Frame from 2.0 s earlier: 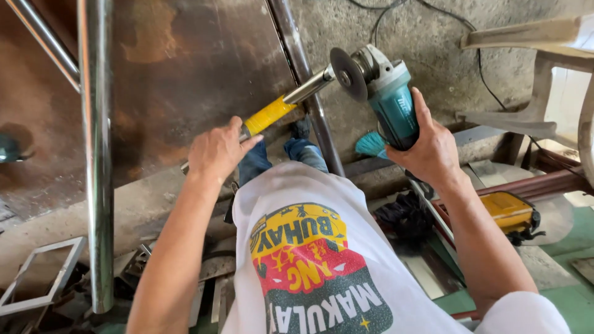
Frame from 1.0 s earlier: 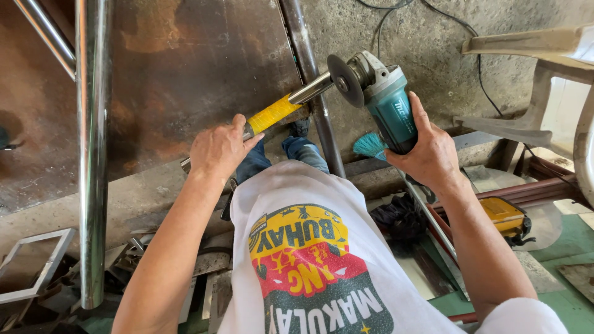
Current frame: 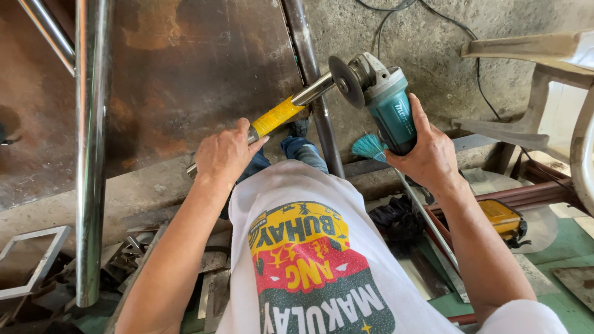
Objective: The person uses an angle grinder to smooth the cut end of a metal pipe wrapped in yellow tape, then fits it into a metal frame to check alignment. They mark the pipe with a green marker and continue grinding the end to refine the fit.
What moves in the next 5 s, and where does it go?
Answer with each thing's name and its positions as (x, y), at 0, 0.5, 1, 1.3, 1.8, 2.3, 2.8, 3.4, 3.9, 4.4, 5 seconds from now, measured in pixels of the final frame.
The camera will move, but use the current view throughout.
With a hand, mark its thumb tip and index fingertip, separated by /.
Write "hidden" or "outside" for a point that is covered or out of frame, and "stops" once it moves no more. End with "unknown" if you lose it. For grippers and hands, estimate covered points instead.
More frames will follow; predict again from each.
steel pipe with yellow tape: (264, 124) (266, 124) (266, 126) (265, 127) (269, 131) (269, 140) (249, 143) (200, 149) (170, 148) (255, 140) (256, 135)
teal angle grinder: (388, 106) (390, 101) (389, 104) (388, 104) (386, 103) (390, 105) (375, 100) (389, 124) (374, 115) (358, 98) (375, 88)
left hand: (263, 141)/(242, 133) (264, 142)/(243, 135) (264, 144)/(244, 137) (263, 144)/(243, 137) (267, 147)/(245, 141) (280, 158)/(260, 161) (257, 159)/(239, 166) (206, 166)/(176, 160) (177, 163)/(156, 165) (262, 156)/(253, 158) (264, 146)/(247, 149)
right hand: (385, 155)/(411, 95) (386, 152)/(414, 92) (386, 153)/(412, 95) (386, 153)/(411, 94) (384, 153)/(411, 95) (381, 150)/(415, 94) (366, 151)/(398, 88) (374, 175)/(417, 121) (363, 168)/(402, 108) (363, 148)/(383, 88) (372, 142)/(404, 76)

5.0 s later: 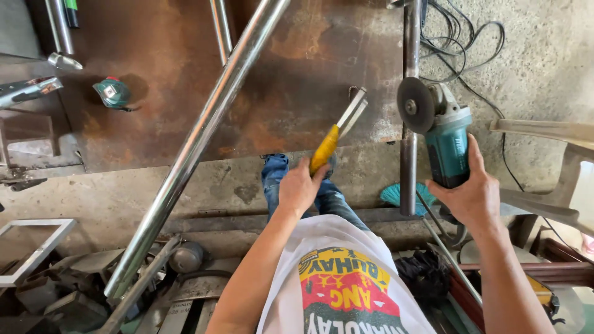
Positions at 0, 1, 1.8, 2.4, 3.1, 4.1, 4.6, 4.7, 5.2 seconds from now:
steel pipe with yellow tape: (320, 156) (333, 159) (347, 158) (348, 158) (347, 158) (378, 168) stops
teal angle grinder: (445, 138) (417, 136) (425, 135) (425, 134) (424, 136) (471, 168) (462, 168) stops
left hand: (327, 168)/(307, 167) (337, 165)/(335, 177) (353, 162)/(350, 177) (355, 163)/(351, 178) (354, 163)/(350, 177) (391, 175)/(372, 185) stops
right hand: (432, 184)/(475, 134) (408, 182)/(437, 129) (417, 180)/(446, 128) (419, 181)/(448, 127) (419, 180)/(449, 129) (450, 206)/(498, 171) (442, 208)/(488, 169) stops

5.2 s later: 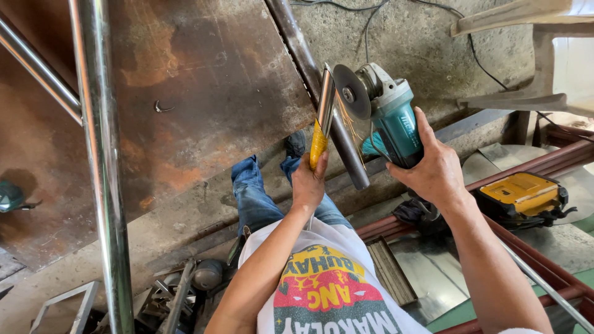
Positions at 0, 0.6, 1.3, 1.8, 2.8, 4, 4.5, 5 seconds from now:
steel pipe with yellow tape: (317, 148) (317, 149) (318, 147) (315, 149) (315, 148) (297, 156) stops
left hand: (329, 153)/(320, 163) (329, 153)/(320, 162) (330, 153)/(319, 161) (327, 154)/(315, 160) (325, 155)/(313, 161) (307, 165)/(288, 165) stops
right hand: (390, 166)/(418, 109) (386, 167)/(414, 106) (383, 166)/(413, 108) (388, 170)/(421, 111) (388, 167)/(417, 107) (398, 170)/(425, 108) (399, 169)/(425, 108) (409, 171)/(431, 108)

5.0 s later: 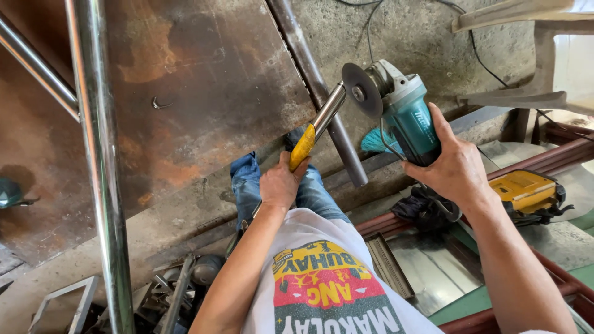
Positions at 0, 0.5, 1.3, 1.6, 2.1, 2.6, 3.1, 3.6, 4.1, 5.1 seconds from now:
steel pipe with yellow tape: (299, 154) (298, 155) (298, 152) (291, 147) stops
left hand: (309, 162)/(287, 163) (308, 162)/(287, 165) (306, 161)/(283, 162) (294, 156)/(272, 157) (290, 155)/(267, 154) (290, 155)/(267, 154) (291, 156)/(269, 152) (288, 159)/(268, 154) (286, 160)/(267, 156) (288, 157)/(270, 151)
right hand: (411, 167)/(434, 103) (412, 166)/(434, 103) (421, 164)/(439, 98) (426, 165)/(444, 99) (423, 168)/(437, 102) stops

